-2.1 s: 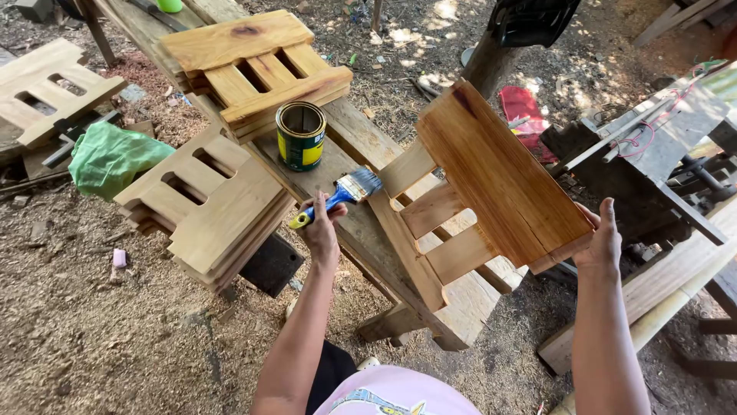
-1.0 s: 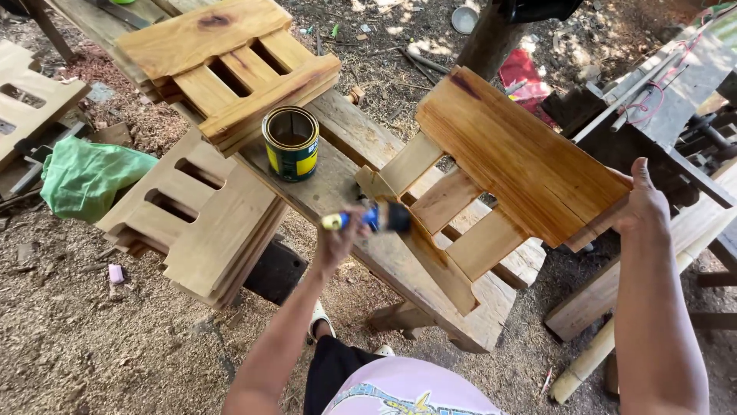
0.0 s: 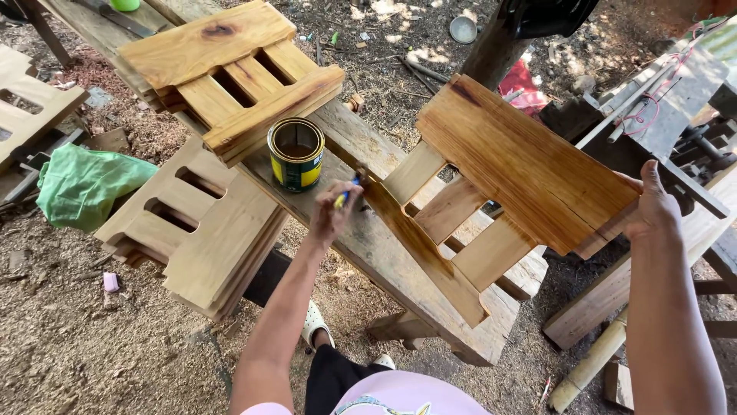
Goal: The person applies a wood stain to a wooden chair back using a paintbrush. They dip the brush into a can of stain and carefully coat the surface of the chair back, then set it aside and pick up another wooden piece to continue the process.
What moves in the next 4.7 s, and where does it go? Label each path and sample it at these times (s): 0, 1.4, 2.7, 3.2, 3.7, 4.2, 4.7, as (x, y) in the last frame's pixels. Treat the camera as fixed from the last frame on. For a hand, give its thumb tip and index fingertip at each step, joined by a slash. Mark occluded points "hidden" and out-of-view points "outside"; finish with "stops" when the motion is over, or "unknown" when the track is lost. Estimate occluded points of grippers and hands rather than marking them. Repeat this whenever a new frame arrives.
blue and yellow paintbrush: (349, 191) (397, 249) (437, 325) (412, 298) (512, 333) (491, 332) (440, 315)
slatted wooden chair back: (497, 193) (495, 183) (477, 169) (491, 180) (513, 196) (513, 202) (511, 211)
left hand: (355, 186)/(356, 184) (395, 257)/(397, 257) (418, 325)/(423, 324) (387, 294)/(392, 294) (503, 362)/(510, 357) (487, 345)/(488, 342) (431, 318)/(431, 319)
right hand: (652, 161)/(620, 176) (660, 146)/(628, 164) (636, 110)/(630, 120) unknown

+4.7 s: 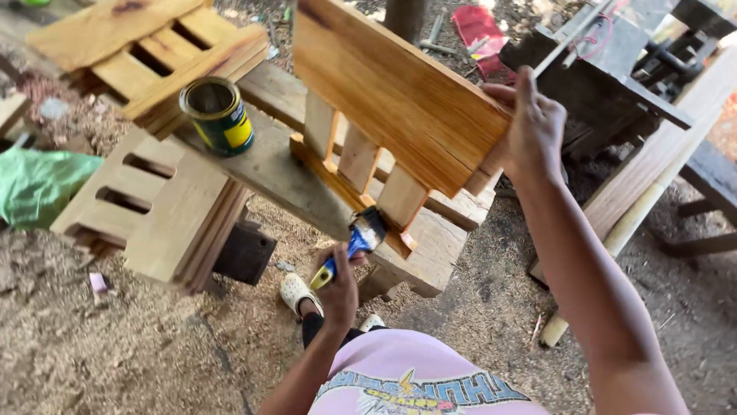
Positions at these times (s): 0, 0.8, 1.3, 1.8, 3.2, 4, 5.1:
blue and yellow paintbrush: (354, 244) (347, 249) (360, 258) (367, 236) (390, 257) (426, 262) (463, 273)
slatted wooden chair back: (389, 124) (397, 135) (387, 145) (388, 149) (416, 141) (416, 152) (417, 154)
left hand: (344, 248)/(347, 250) (341, 252)/(347, 253) (354, 253)/(356, 261) (354, 231)/(362, 236) (371, 261)/(380, 260) (431, 278)/(435, 278) (446, 287)/(450, 281)
right hand: (523, 71)/(486, 92) (541, 105)/(504, 120) (532, 122)/(495, 134) (535, 121)/(496, 134) (556, 100)/(511, 112) (550, 109)/(504, 122) (550, 108)/(501, 121)

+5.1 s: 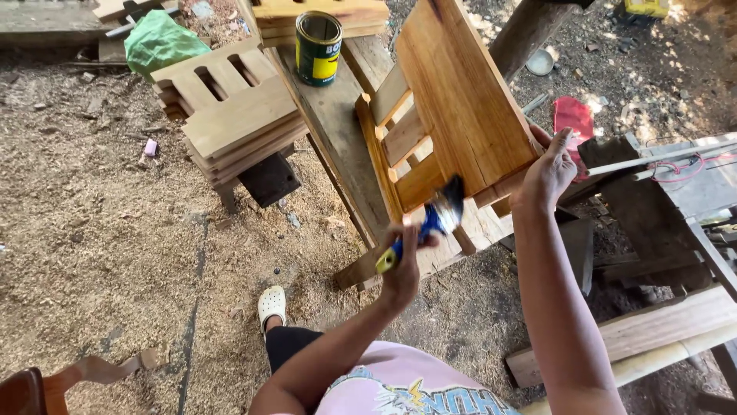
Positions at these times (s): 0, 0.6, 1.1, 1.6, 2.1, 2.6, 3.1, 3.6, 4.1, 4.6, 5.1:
blue and yellow paintbrush: (425, 226) (367, 207) (384, 216) (391, 182) (337, 224) (337, 189) (330, 140) (319, 104) (334, 136) (322, 71) (326, 74)
slatted wooden chair back: (447, 119) (448, 119) (452, 118) (458, 118) (470, 115) (468, 111) (479, 105) (479, 97) (466, 81) (446, 66) (458, 76)
left hand: (404, 225)/(411, 228) (364, 213)/(371, 216) (371, 210)/(376, 215) (369, 188)/(377, 191) (320, 220)/(327, 222) (320, 177)/(327, 183) (309, 123)/(317, 132) (307, 96)/(313, 105) (324, 131)/(323, 135) (326, 81)/(326, 84) (320, 66)/(324, 79)
right hand: (575, 129)/(530, 128) (574, 128)/(532, 127) (576, 122)/(533, 121) (580, 125)/(537, 126) (603, 114)/(567, 119) (603, 98)/(589, 115) (621, 68)/(608, 86) (628, 51)/(612, 66) (608, 29)/(594, 58) (579, 12)/(574, 48) (601, 13)/(602, 45)

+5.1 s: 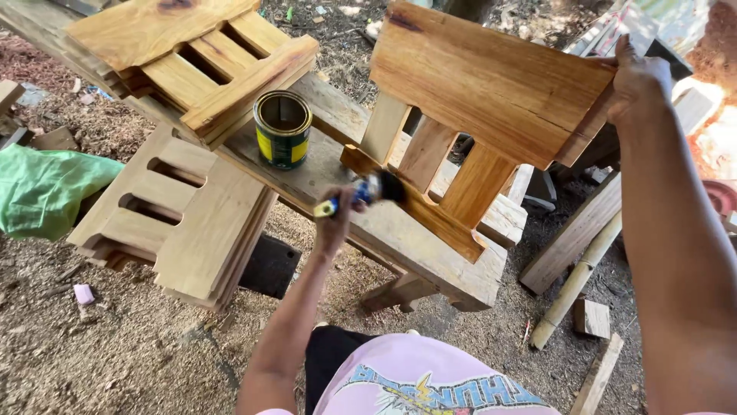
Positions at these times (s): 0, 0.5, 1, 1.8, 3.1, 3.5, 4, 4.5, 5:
blue and yellow paintbrush: (360, 194) (369, 200) (392, 204) (404, 188) (413, 229) (420, 181) (428, 207) (425, 244) (458, 218)
slatted wooden chair back: (470, 119) (473, 133) (476, 139) (484, 153) (494, 156) (498, 155) (503, 155) (511, 162) (519, 171)
left hand: (352, 191)/(358, 199) (357, 199)/(363, 205) (377, 201)/(382, 207) (385, 186)/(393, 191) (403, 220)/(406, 227) (400, 195)/(402, 196) (416, 200)/(419, 207) (416, 239)/(417, 244) (456, 229)/(456, 232)
right hand: (629, 32)/(622, 52) (640, 74)/(630, 99) (643, 113)/(621, 133) (636, 123)/(598, 137) (651, 148)/(605, 163) (651, 149)/(606, 161) (661, 147)/(611, 159) (658, 147)/(609, 160) (660, 156)/(611, 164)

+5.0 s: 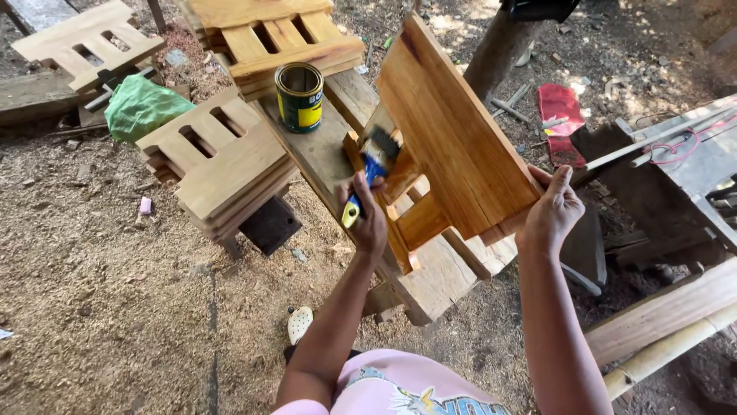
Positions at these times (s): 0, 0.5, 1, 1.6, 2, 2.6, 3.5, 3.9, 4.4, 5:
blue and yellow paintbrush: (371, 173) (397, 212) (367, 211) (366, 185) (361, 182) (374, 200) (335, 145) (347, 123) (284, 54) (294, 52)
left hand: (364, 180)/(369, 188) (387, 210)/(392, 219) (362, 209)/(367, 217) (373, 187)/(360, 179) (351, 168)/(355, 175) (363, 180)/(364, 188) (337, 126)/(337, 130) (347, 107)/(349, 116) (285, 38)/(284, 52) (303, 36)/(293, 43)
right hand: (571, 166)/(532, 170) (571, 168)/(532, 171) (567, 169)/(531, 171) (566, 169)/(527, 170) (566, 170)/(528, 171) (565, 168)/(527, 169) (569, 161)/(536, 163) (567, 161)/(535, 167) (576, 166)/(547, 176) (568, 167)/(539, 180)

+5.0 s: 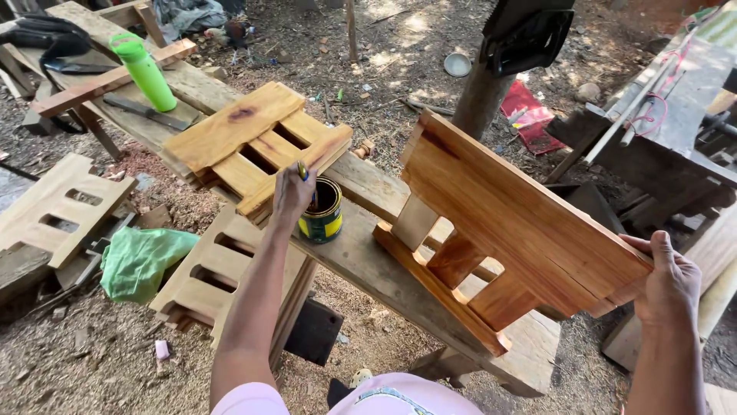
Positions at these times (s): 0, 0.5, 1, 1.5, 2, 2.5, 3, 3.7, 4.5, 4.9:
blue and yellow paintbrush: (309, 184) (311, 190) (290, 165) (292, 169) (283, 175) (290, 170) (287, 184) (384, 237) (387, 220) (376, 252)
left hand: (313, 167)/(304, 176) (318, 172)/(306, 179) (293, 140)/(283, 152) (294, 148)/(283, 161) (282, 155)/(274, 164) (292, 154)/(282, 164) (288, 164)/(278, 171) (359, 242)/(366, 244) (367, 215)/(372, 219) (367, 244)/(370, 249)
right hand: (665, 230)/(632, 245) (665, 231)/(636, 243) (668, 232)/(636, 243) (668, 233)/(641, 245) (668, 232)/(640, 243) (666, 231)/(640, 243) (669, 232)/(643, 244) (674, 222)/(643, 231) stops

